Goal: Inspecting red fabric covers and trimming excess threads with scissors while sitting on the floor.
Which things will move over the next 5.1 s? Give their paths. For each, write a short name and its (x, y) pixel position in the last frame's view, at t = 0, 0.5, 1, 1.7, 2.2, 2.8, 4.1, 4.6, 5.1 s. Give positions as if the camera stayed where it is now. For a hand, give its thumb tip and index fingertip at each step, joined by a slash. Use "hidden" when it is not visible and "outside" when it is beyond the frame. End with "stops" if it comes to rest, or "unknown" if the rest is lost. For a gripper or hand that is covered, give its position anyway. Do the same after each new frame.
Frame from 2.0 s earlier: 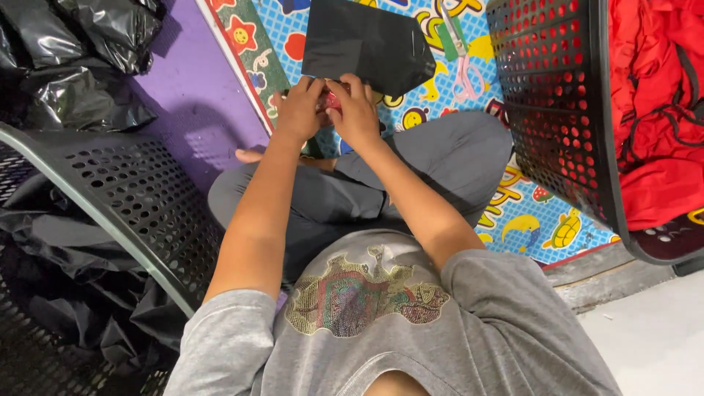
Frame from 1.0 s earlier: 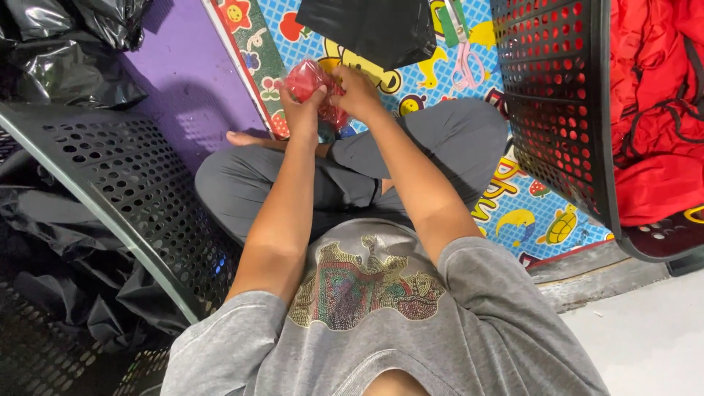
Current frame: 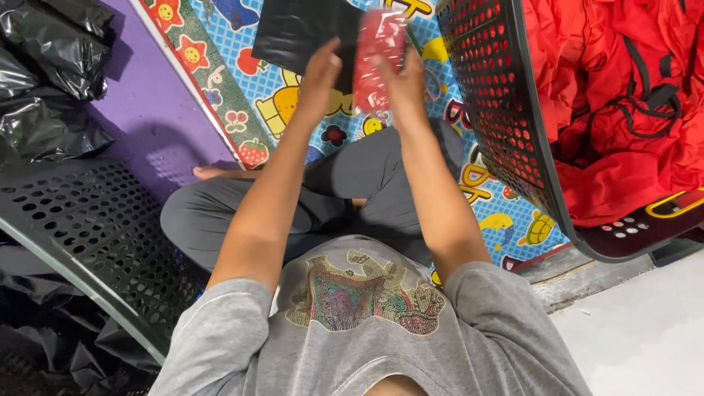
red cover in clear plastic wrap: (380, 61) (370, 48) (310, 71) (302, 78) (319, 77) (304, 97) (302, 116) (299, 119) (300, 112)
black plastic mailer bag: (306, 35) (259, 50) (232, 51) (231, 48) (235, 55) (240, 57) (220, 69) (229, 67) (237, 69)
left hand: (334, 61)/(337, 43) (307, 96)/(299, 100) (290, 101)/(280, 89) (290, 95)/(282, 90) (283, 91)/(277, 87) (265, 79)/(260, 84) (259, 92)/(262, 91) (263, 95)/(266, 95) (271, 100)/(279, 104)
right hand: (377, 60)/(390, 44) (370, 46)/(379, 32) (309, 69)/(316, 57) (299, 83)/(316, 50) (314, 78)/(333, 54) (315, 111)/(316, 92) (291, 102)/(288, 95) (290, 106)/(290, 104) (296, 81)/(296, 82)

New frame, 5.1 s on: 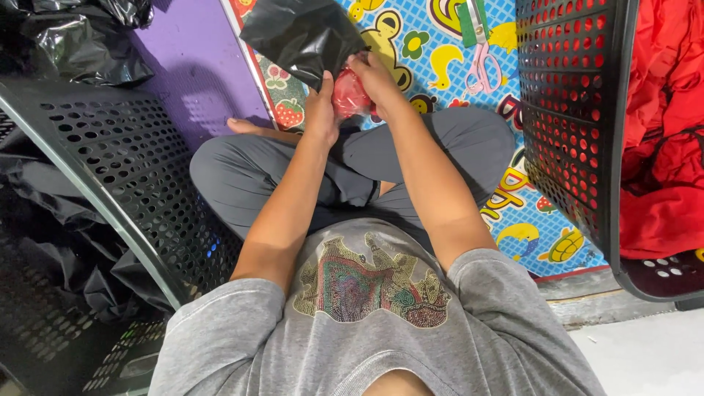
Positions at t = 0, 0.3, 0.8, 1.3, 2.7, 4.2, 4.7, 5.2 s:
red cover in clear plastic wrap: (349, 93) (345, 88) (340, 84) (335, 75) (338, 71) (331, 71) (326, 78) hidden
black plastic mailer bag: (303, 36) (303, 37) (299, 39) (313, 35) (311, 38) (298, 38) (305, 40) (311, 50)
left hand: (324, 75)/(328, 79) (316, 80)/(330, 79) (310, 80)/(324, 81) (314, 86)/(316, 80) (322, 79)/(318, 69) (307, 63)/(310, 68) (315, 65)/(313, 59) (296, 59)/(310, 56)
right hand: (354, 60)/(351, 60) (350, 75)/(348, 62) (340, 77)/(356, 51) (338, 63)/(342, 54) (339, 63)/(350, 52) (331, 70)/(330, 61) (332, 69)/(329, 66) (331, 79)/(327, 75)

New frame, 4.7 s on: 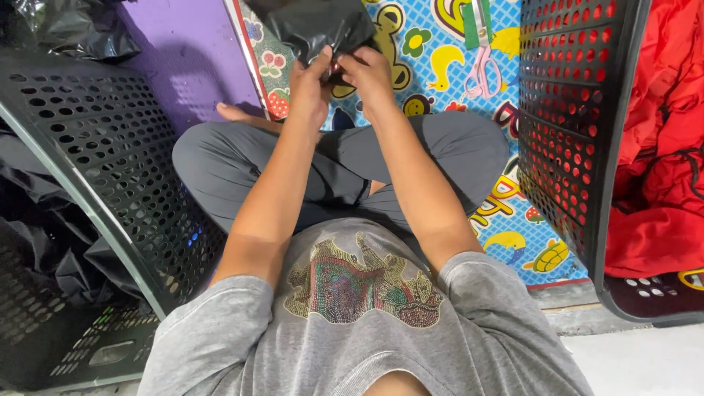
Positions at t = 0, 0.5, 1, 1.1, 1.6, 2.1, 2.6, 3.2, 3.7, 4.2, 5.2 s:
black plastic mailer bag: (317, 25) (321, 37) (325, 35) (327, 31) (315, 31) (327, 40) (328, 43) (322, 38) (319, 41) (317, 38) (316, 29)
left hand: (325, 52)/(323, 46) (306, 44)/(319, 43) (319, 49)/(321, 49) (329, 56)/(330, 52) (325, 62)/(326, 56) (312, 53)/(311, 39) (309, 49)/(306, 36) (329, 63)/(325, 51) (304, 45)/(299, 42) (310, 47)/(305, 39) (276, 43)/(256, 55)
right hand: (342, 59)/(339, 56) (339, 69)/(335, 65) (346, 66)/(345, 56) (345, 63)/(341, 57) (334, 70)/(338, 64) (338, 64)/(335, 56) (338, 65)/(337, 55) (338, 71)/(333, 62) (331, 67)/(329, 59) (330, 65)/(330, 53) (360, 50)/(387, 21)

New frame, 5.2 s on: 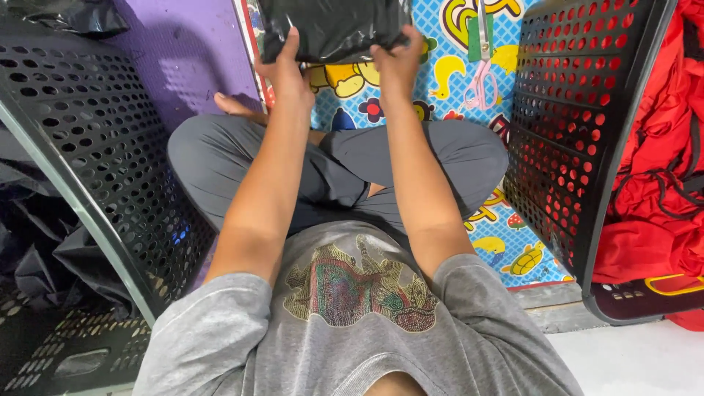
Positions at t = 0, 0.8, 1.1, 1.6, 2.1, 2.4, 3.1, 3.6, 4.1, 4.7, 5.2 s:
black plastic mailer bag: (332, 26) (362, 24) (363, 19) (359, 14) (354, 18) (354, 18) (383, 21) (382, 29) (377, 32) (373, 27) (377, 23)
left hand: (291, 37)/(267, 46) (346, 27)/outside (347, 34)/outside (344, 34)/(341, 3) outside outside (347, 93)/(371, 36) (349, 84)/(365, 43) (347, 85)/(352, 54) (347, 42)/(341, 26) (364, 13)/(334, 8)
right hand: (374, 52)/(403, 26) (356, 78)/(371, 39) (338, 87)/(356, 37) (348, 87)/(359, 39) (363, 100)/(343, 55) (354, 106)/(341, 61) (369, 98)/(376, 46) (382, 88)/(379, 55) (387, 88)/(380, 63) (396, 50)/(400, 32) (398, 33)/(424, 7)

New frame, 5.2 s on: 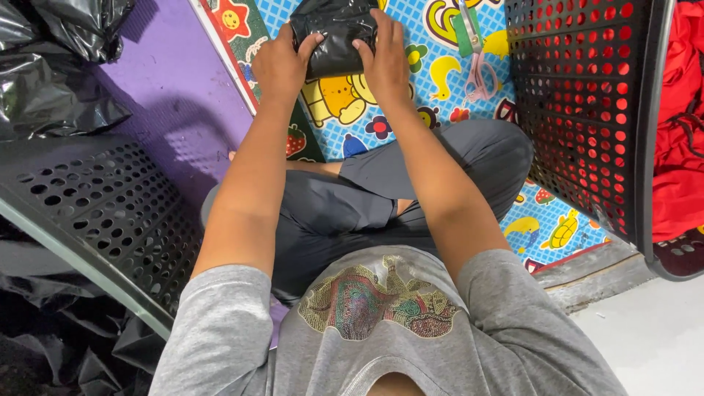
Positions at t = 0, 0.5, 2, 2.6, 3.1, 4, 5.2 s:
black plastic mailer bag: (334, 40) (341, 40) (348, 40) (351, 35) (359, 46) (343, 31) (325, 53)
left hand: (319, 35)/(291, 38) (325, 36)/(297, 9) (321, 28)/(318, 4) (349, 39)/(319, 30) (344, 36)/(348, 14) (344, 44)/(342, 9) (331, 72)/(317, 80)
right hand: (357, 42)/(373, 11) (345, 79)/(339, 37) (341, 85)/(342, 54) (358, 54)/(374, 36) (360, 41)/(379, 11) (345, 57)/(350, 12) (339, 74)/(355, 58)

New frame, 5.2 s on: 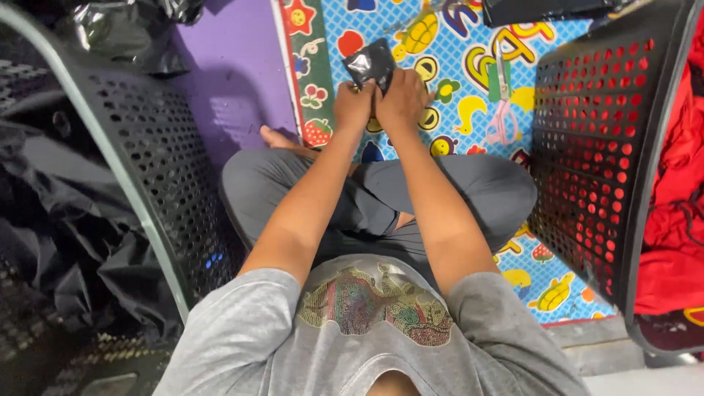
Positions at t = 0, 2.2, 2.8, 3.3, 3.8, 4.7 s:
right hand: (377, 85)/(394, 76) (367, 91)/(384, 64) (416, 166)/(410, 153) outside outside outside

